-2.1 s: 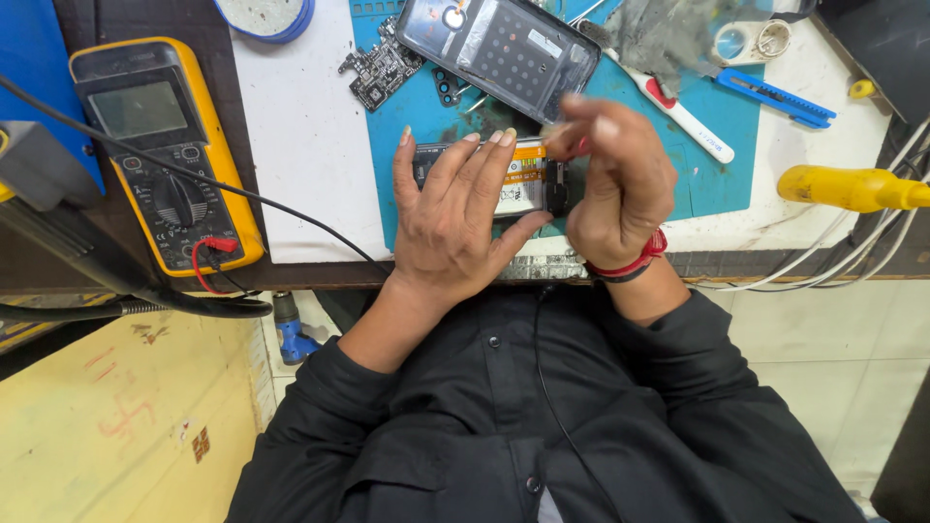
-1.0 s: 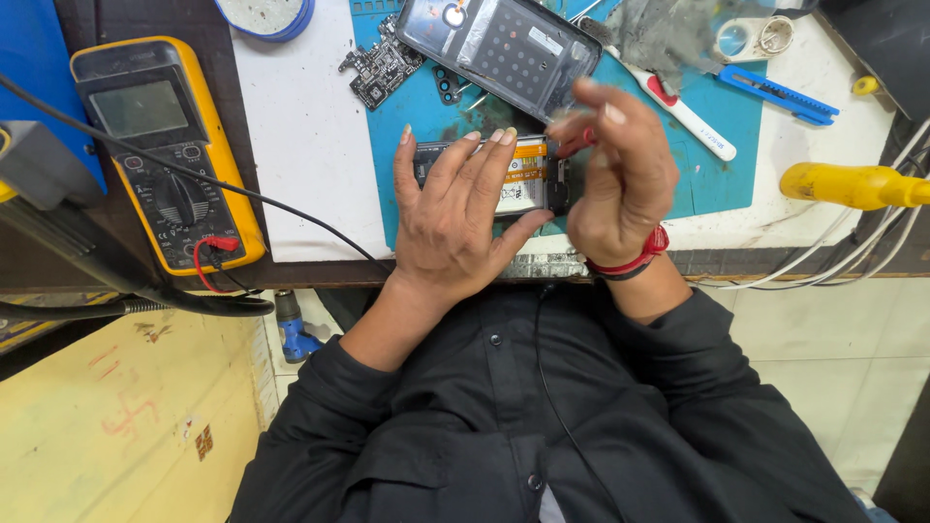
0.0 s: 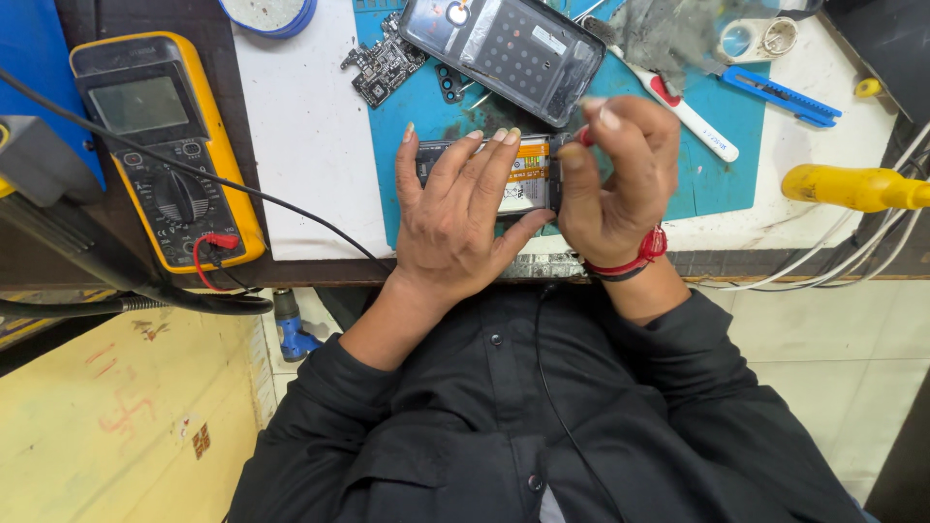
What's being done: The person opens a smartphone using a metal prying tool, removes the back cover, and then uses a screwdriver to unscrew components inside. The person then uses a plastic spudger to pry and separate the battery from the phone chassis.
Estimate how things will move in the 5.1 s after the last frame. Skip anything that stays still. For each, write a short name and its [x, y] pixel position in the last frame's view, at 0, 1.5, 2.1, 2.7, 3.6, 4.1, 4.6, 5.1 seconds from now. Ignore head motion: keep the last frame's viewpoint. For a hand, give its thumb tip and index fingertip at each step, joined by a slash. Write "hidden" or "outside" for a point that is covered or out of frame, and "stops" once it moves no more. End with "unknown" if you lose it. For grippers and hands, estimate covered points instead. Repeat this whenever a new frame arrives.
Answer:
red precision screwdriver: [580, 139] [633, 187] [603, 210] [578, 227] [578, 225] [584, 221] [582, 211] [580, 205]
left hand: [547, 213]/[509, 134] [538, 216]/[532, 189] stops
right hand: [588, 137]/[601, 112] [651, 196]/[710, 166] [615, 218]/[655, 202] [554, 221]/[579, 230] [557, 241]/[585, 237] [582, 215]/[593, 214] [579, 216]/[598, 208] [584, 221]/[604, 206]

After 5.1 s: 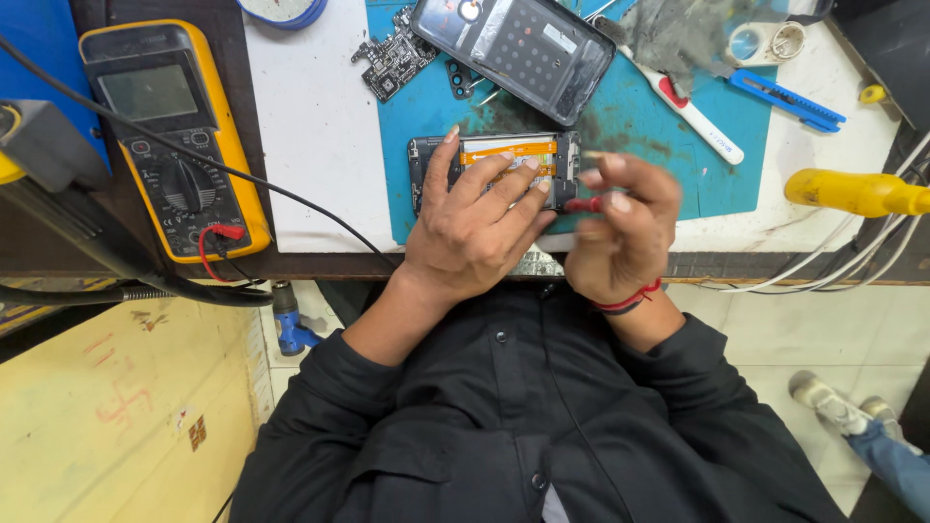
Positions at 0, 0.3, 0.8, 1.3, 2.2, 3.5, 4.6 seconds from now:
red precision screwdriver: [586, 205] [584, 211] [590, 214] [590, 209] [632, 198] [605, 197] [611, 193]
right hand: [589, 220]/[610, 206] [593, 215]/[610, 206] [601, 219]/[615, 203] [588, 212]/[608, 201] [644, 205]/[693, 187] [614, 199]/[634, 192] [617, 198]/[639, 183]

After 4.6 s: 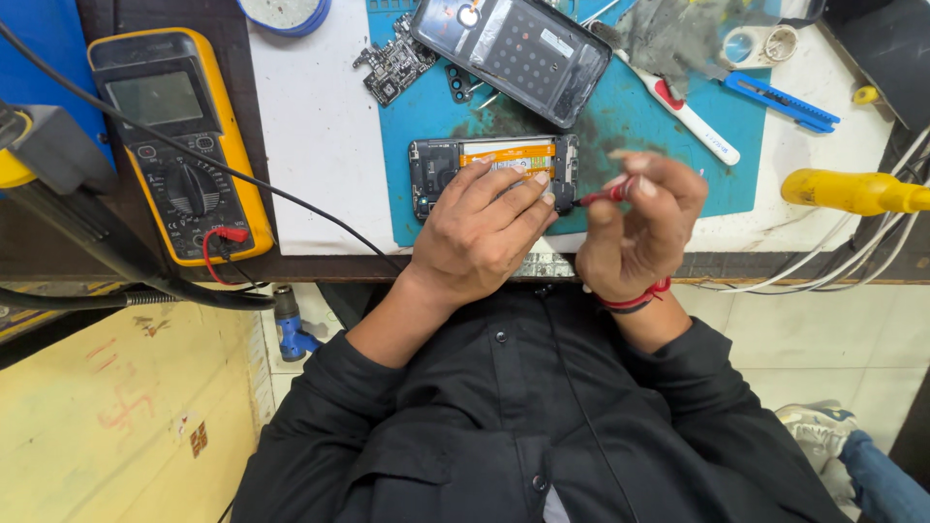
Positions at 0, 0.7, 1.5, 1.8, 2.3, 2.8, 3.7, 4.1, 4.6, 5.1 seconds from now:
opened smartphone chassis with battery: [494, 176] [494, 176] [494, 177] [494, 177] [491, 174] [488, 173] [450, 145] [460, 170] [472, 189] [491, 193]
red precision screwdriver: [609, 193] [629, 192] [633, 154] [627, 170] [674, 182] [693, 199] [527, 216] [646, 170] [572, 182] [629, 70]
left hand: [550, 220]/[549, 194] [552, 221]/[551, 195] [546, 217]/[533, 204] [541, 206]/[541, 180] [566, 119]/[556, 89] [509, 219]/[505, 139] [433, 158]/[451, 124] [457, 185]/[476, 156] [464, 208]/[484, 177] [500, 215]/[514, 185]
right hand: [614, 199]/[636, 183] [634, 204]/[695, 177] [644, 162]/[697, 135] [644, 179]/[704, 149] [698, 185]/[760, 162] [708, 201]/[763, 177] [526, 213]/[521, 188] [613, 154]/[621, 140] [577, 187]/[574, 164] [593, 59]/[603, 55]

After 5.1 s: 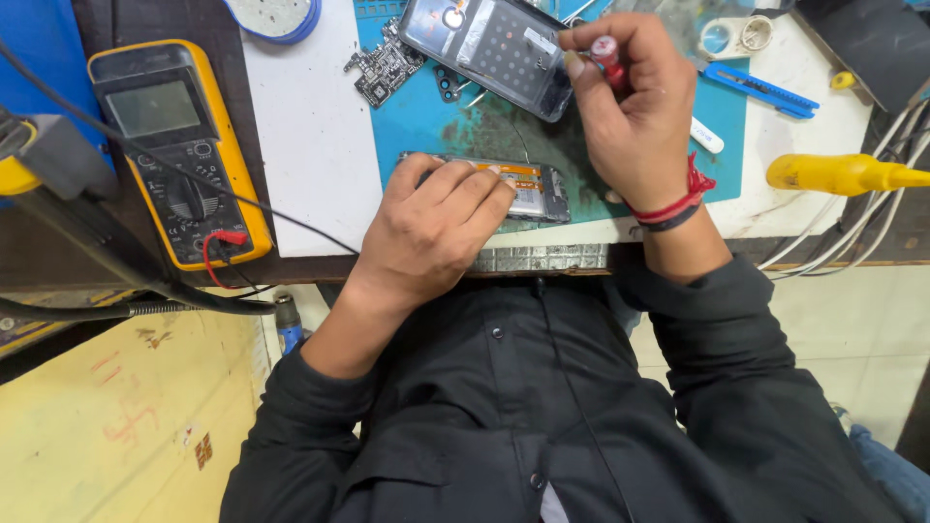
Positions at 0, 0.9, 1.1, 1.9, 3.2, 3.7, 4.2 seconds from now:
red precision screwdriver: [612, 65] [616, 227] [617, 227] [601, 253] [661, 209] [598, 202] [574, 197]
small black plastic speaker cover: [554, 195] [552, 187] [551, 188] [547, 185] [600, 144] [644, 69] [644, 69]
left hand: [492, 210]/[505, 181] [535, 205]/[508, 176] [533, 208]/[506, 182] [530, 209]/[508, 180] [510, 241]/[499, 204] [516, 238]/[497, 196] [519, 240]/[499, 196]
right hand: [577, 56]/[586, 52] [605, 201]/[585, 194] [611, 208]/[579, 193] [593, 236]/[566, 218] [638, 159]/[647, 148] [563, 196]/[576, 178] [538, 204]/[557, 193]

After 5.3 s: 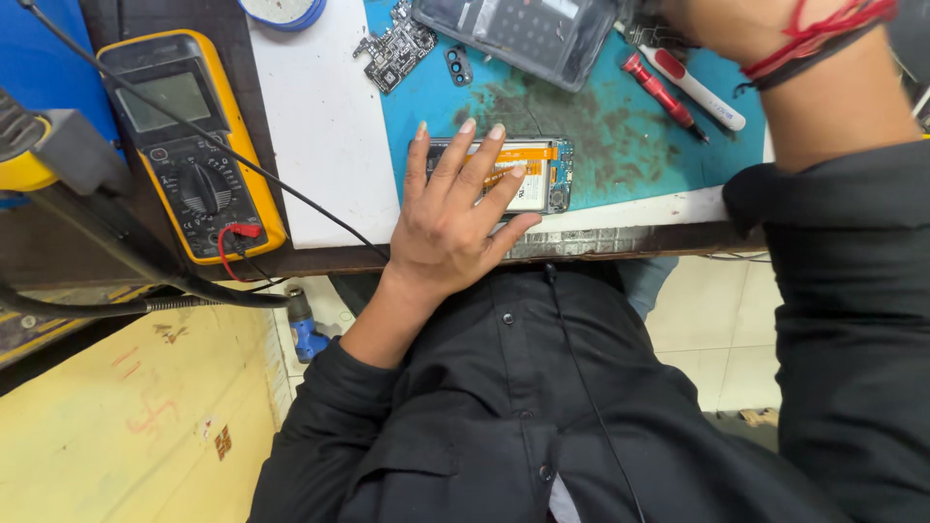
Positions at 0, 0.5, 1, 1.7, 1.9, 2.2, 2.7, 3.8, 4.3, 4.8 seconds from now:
opened smartphone chassis with battery: [491, 176] [491, 174] [491, 174] [504, 174] [504, 173] [504, 172] [507, 173] [500, 177] [474, 187] [507, 166]
blue utility knife: [784, 59] [784, 59] [784, 59] [784, 59] [784, 59] [784, 59] [784, 59] [784, 59] [758, 54] [738, 51]
metal tweezers: hidden hidden [735, 109] [615, 238] [614, 237] [618, 238] [613, 246] [614, 238] [657, 161] [707, 71]
left hand: [534, 220]/[515, 172] [530, 217]/[510, 171] [513, 220]/[508, 169] [530, 215]/[510, 161] [532, 215]/[509, 159] [531, 217]/[512, 161] [534, 218]/[513, 161] [508, 234]/[461, 133] [471, 239]/[416, 154] [560, 210]/[557, 63]

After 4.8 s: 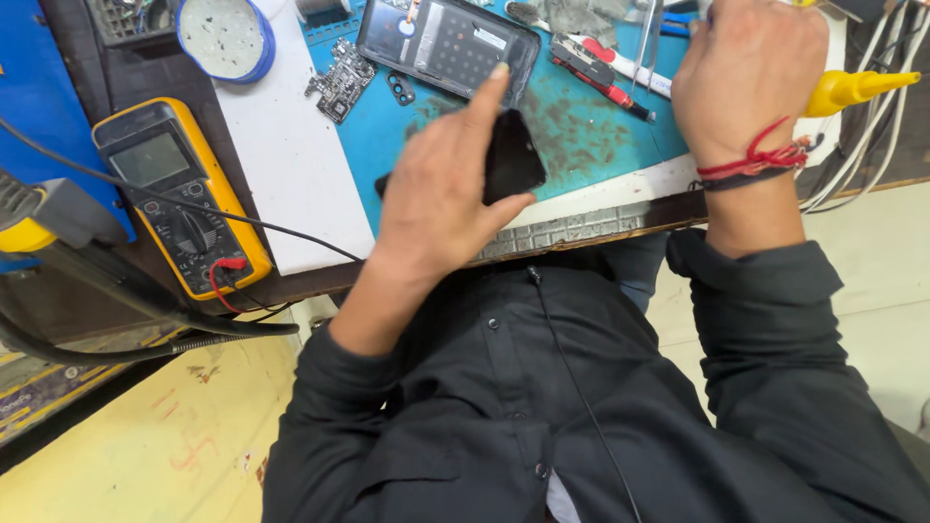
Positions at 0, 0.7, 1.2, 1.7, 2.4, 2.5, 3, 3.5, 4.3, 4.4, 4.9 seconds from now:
opened smartphone chassis with battery: [465, 170] [462, 180] [462, 180] [466, 182] [468, 184] [468, 184] [468, 183] [476, 184] [481, 199] stops
blue utility knife: [676, 25] [754, 9] [635, 182] [624, 160] [618, 172] [611, 174] [621, 169] [701, 172] [714, 190] [713, 190] [689, 222]
left hand: [528, 205]/[490, 67] [533, 220]/[478, 85] [251, 232]/[254, 175] [516, 222]/[466, 120] [517, 223]/[465, 118] [517, 223]/[465, 119] [515, 220]/[466, 120] [518, 196]/[493, 164] [532, 198]/[503, 208] [531, 201]/[503, 209] [530, 204]/[496, 217]
right hand: [711, 35]/[713, 24] [788, 100]/[739, 64] [589, 157]/[591, 137] [558, 140]/[560, 121] [555, 143]/[561, 133] [553, 143]/[560, 136] [554, 142]/[559, 133] [600, 165]/[598, 152] [604, 203]/[601, 197] [602, 204]/[597, 200] [577, 226]/[579, 197]

